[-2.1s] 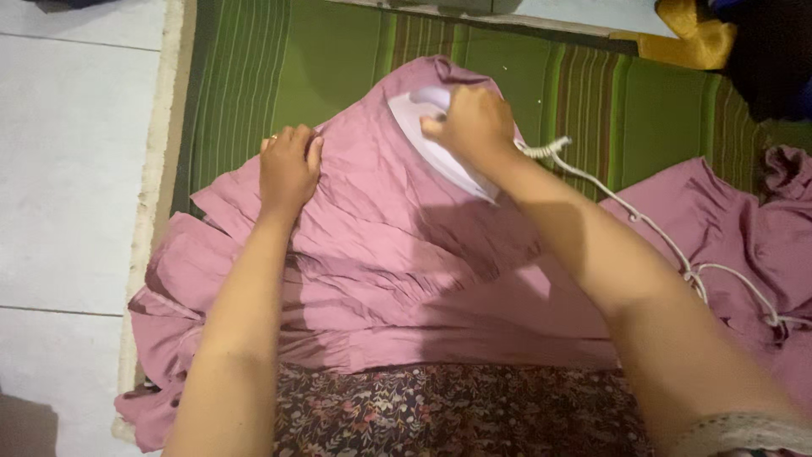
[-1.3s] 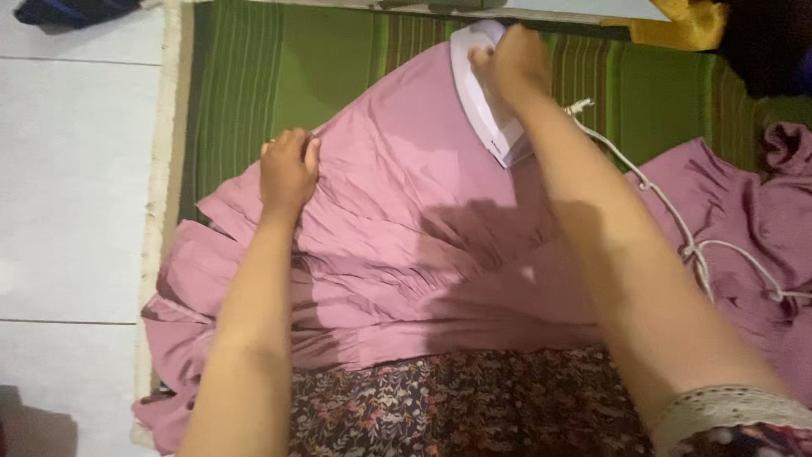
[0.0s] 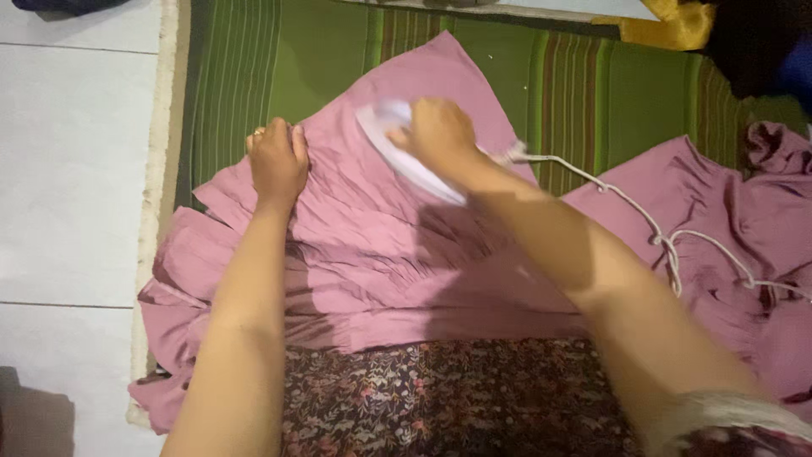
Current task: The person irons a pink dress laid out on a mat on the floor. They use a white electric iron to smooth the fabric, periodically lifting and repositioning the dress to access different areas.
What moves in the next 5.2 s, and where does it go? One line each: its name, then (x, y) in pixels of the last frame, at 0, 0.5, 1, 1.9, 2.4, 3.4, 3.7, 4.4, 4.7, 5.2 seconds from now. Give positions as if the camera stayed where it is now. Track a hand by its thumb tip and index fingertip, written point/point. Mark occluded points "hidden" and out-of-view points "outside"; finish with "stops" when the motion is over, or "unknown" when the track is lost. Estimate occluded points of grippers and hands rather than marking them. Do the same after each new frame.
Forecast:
white and lilac electric iron: (421, 150) (508, 155) (573, 156) (437, 129) (439, 188) (418, 177) (420, 159) (399, 165) (418, 199) (415, 209)
pink dress: (431, 241) (451, 246) (481, 230) (445, 233) (459, 221) (459, 221) (465, 222) (462, 220) (458, 223) (451, 228)
left hand: (300, 130)/(292, 135) (380, 90)/(352, 86) (449, 5)/outside (320, 137)/(306, 134) (361, 202)/(336, 157) (337, 221)/(317, 192) (366, 231)/(343, 259) (373, 258)/(353, 261) (361, 280)/(350, 279) (347, 279)/(331, 275)
right hand: (394, 136)/(418, 124) (492, 131)/(523, 127) (558, 140)/(595, 134) (411, 111)/(445, 100) (418, 179)/(449, 158) (405, 185)/(423, 163) (400, 160)/(428, 139) (381, 166)/(399, 150) (402, 223)/(410, 196) (408, 244)/(412, 211)

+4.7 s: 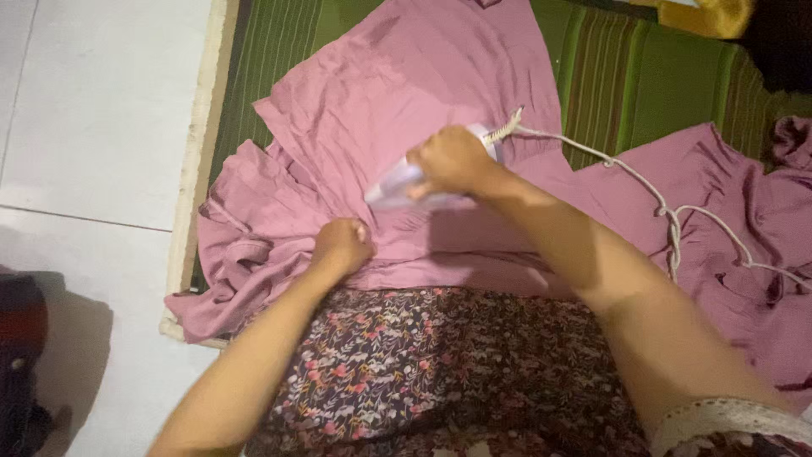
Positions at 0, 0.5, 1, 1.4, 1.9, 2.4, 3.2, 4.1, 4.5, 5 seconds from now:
white and lilac electric iron: (431, 170) (428, 180) (393, 177) (371, 170) (353, 185) (340, 177) (314, 155) (374, 143) (363, 119) (422, 34)
pink dress: (469, 197) (462, 202) (463, 192) (457, 182) (451, 188) (449, 192) (442, 194) (434, 189) (443, 185) (434, 179)
left hand: (369, 249)/(358, 247) (356, 246)/(341, 241) (303, 182)/(281, 172) (282, 168)/(264, 167) (261, 120)/(236, 120) (239, 120)/(234, 125) (213, 117)/(216, 126) (246, 112)/(229, 115) (234, 110)/(231, 121) (231, 106)/(232, 117)
right hand: (413, 193)/(424, 166) (418, 214)/(424, 183) (379, 180)/(397, 163) (347, 185)/(370, 164) (331, 192)/(353, 181) (315, 180)/(339, 170) (277, 142)/(310, 130) (354, 135)/(380, 122) (343, 121)/(369, 110) (393, 28)/(399, 8)

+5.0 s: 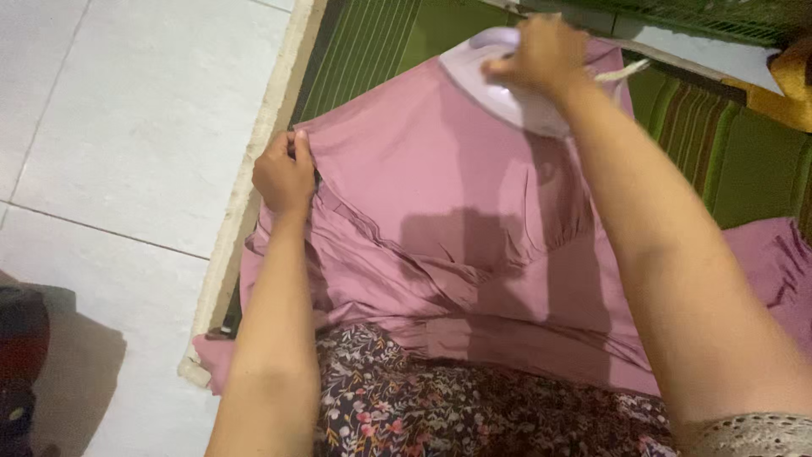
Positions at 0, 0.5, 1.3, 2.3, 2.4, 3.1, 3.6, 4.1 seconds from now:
white and lilac electric iron: (514, 84) (433, 97) (420, 100) (380, 122) (389, 120) (444, 216) (382, 192) (351, 158)
left hand: (302, 132)/(300, 142) (300, 132)/(297, 140) (296, 131)/(295, 140) (292, 130)/(290, 135) (292, 130)/(290, 134) (290, 131)/(288, 138) (290, 131)/(286, 139) (261, 133)/(268, 140)
right hand: (485, 74)/(493, 53) (414, 99)/(436, 74) (401, 103)/(419, 77) (356, 125)/(375, 101) (362, 121)/(382, 96) (414, 217)/(428, 190) (355, 180)/(380, 167) (330, 141)/(349, 125)

